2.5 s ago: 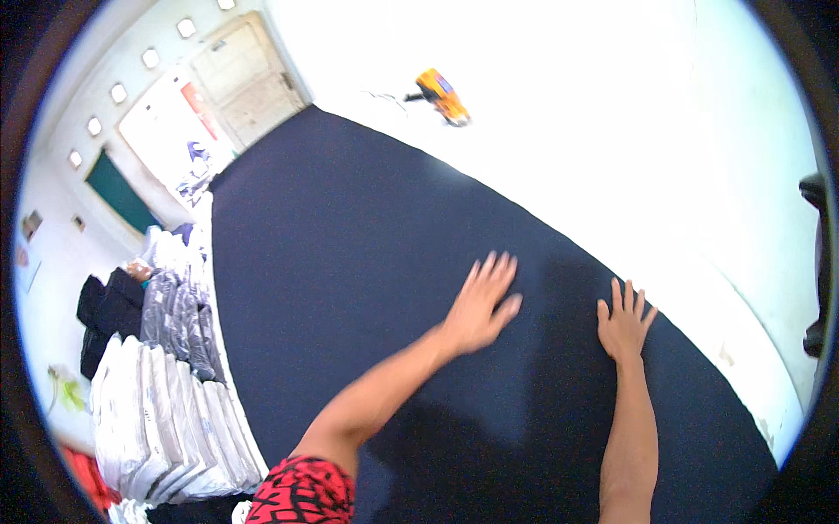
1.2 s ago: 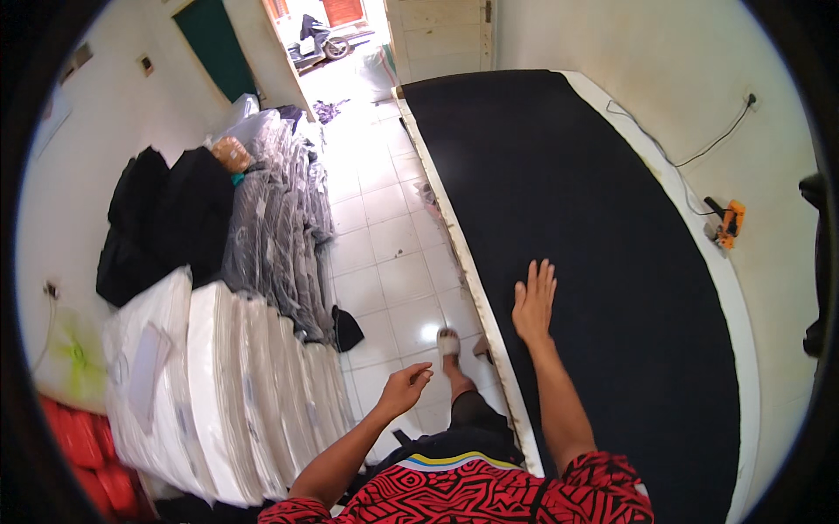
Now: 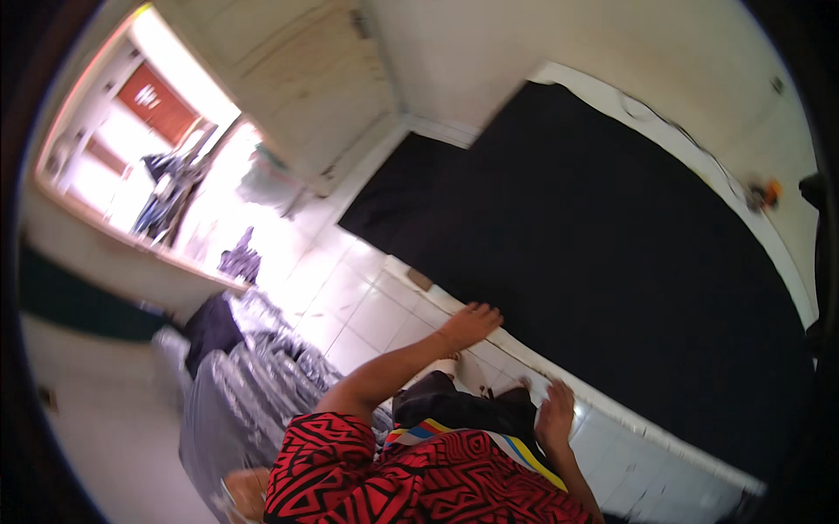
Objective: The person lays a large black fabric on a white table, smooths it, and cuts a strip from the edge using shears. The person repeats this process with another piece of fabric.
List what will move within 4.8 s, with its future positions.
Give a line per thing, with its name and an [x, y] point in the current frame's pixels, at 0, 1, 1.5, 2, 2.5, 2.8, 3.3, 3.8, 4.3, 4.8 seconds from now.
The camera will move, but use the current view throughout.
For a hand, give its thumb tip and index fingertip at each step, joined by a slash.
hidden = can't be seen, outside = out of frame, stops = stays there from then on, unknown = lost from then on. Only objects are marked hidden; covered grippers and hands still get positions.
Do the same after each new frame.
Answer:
black-handled shears: hidden hidden [544, 424] [546, 351] [483, 374] [496, 358] [506, 346] [521, 323] [533, 307] [549, 279]
left hand: [483, 330]/[498, 317] [487, 301]/[492, 297] [472, 318]/[484, 315] [521, 297]/[533, 279] [498, 328]/[514, 316] [499, 331]/[511, 319] [496, 318]/[508, 311] [503, 208]/[501, 186] stops
right hand: [543, 402]/[547, 388] [588, 363]/[593, 367] [518, 451]/[528, 445] [523, 374]/[528, 372] [454, 397]/[457, 404] [466, 373]/[467, 380] [483, 359]/[478, 373] [502, 338]/[494, 353] [515, 315]/[508, 337] [536, 290]/[527, 310]

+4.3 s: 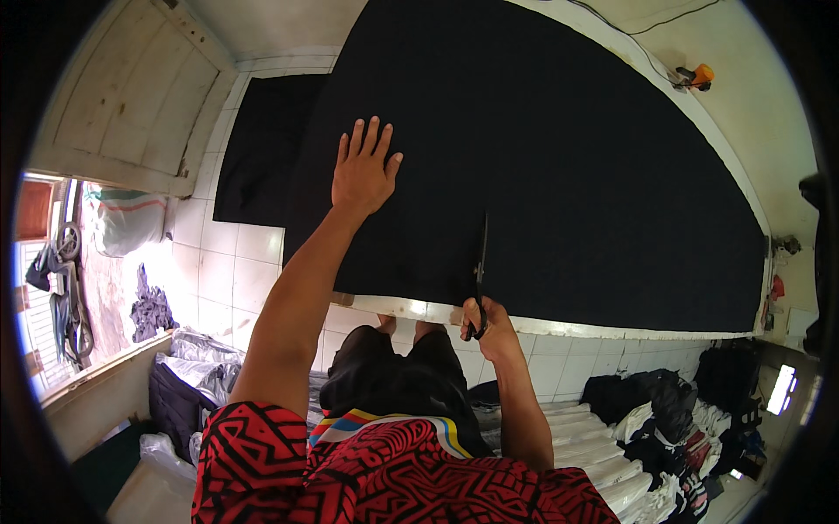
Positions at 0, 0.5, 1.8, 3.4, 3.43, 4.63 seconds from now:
black-handled shears: [480, 272] [489, 230] [500, 136] [507, 57] [507, 56] [509, 22]
left hand: [397, 155]/[387, 126] [396, 155]/[385, 127] [393, 162]/[381, 133] [388, 168]/[381, 138] stops
right hand: [466, 296]/[463, 311] [481, 257]/[474, 276] [498, 156]/[493, 184] [509, 62]/[509, 91] [509, 60]/[509, 89] [509, 17]/[511, 42]

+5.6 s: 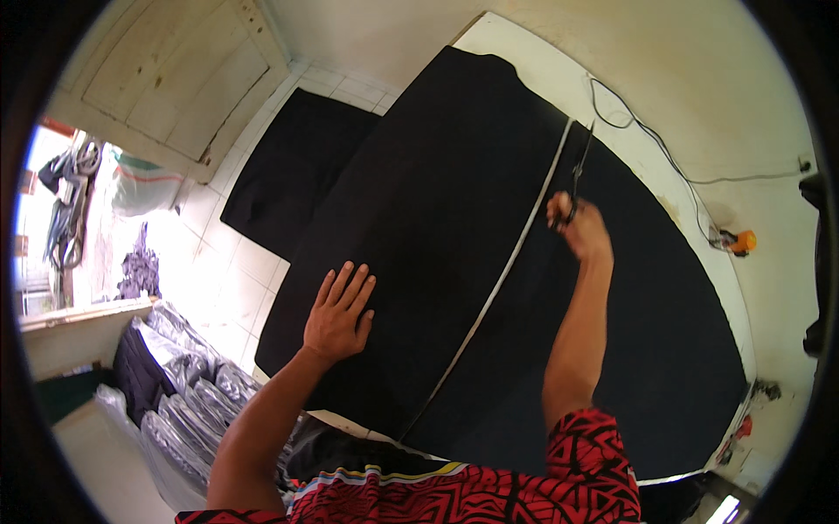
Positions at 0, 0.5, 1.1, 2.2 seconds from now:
black-handled shears: [577, 174] [541, 420] [533, 434] [533, 434]
wooden plank: hidden hidden [335, 351] [504, 312]
black fabric strip: [413, 236] [409, 258] [298, 264] [361, 290]
left hand: [368, 314]/[371, 280] [388, 409]/[401, 382] [290, 343]/[288, 313] [351, 378]/[356, 354]
right hand: [560, 194]/[554, 208] [516, 438]/[530, 431] [368, 267]/[392, 264] [467, 341]/[506, 341]

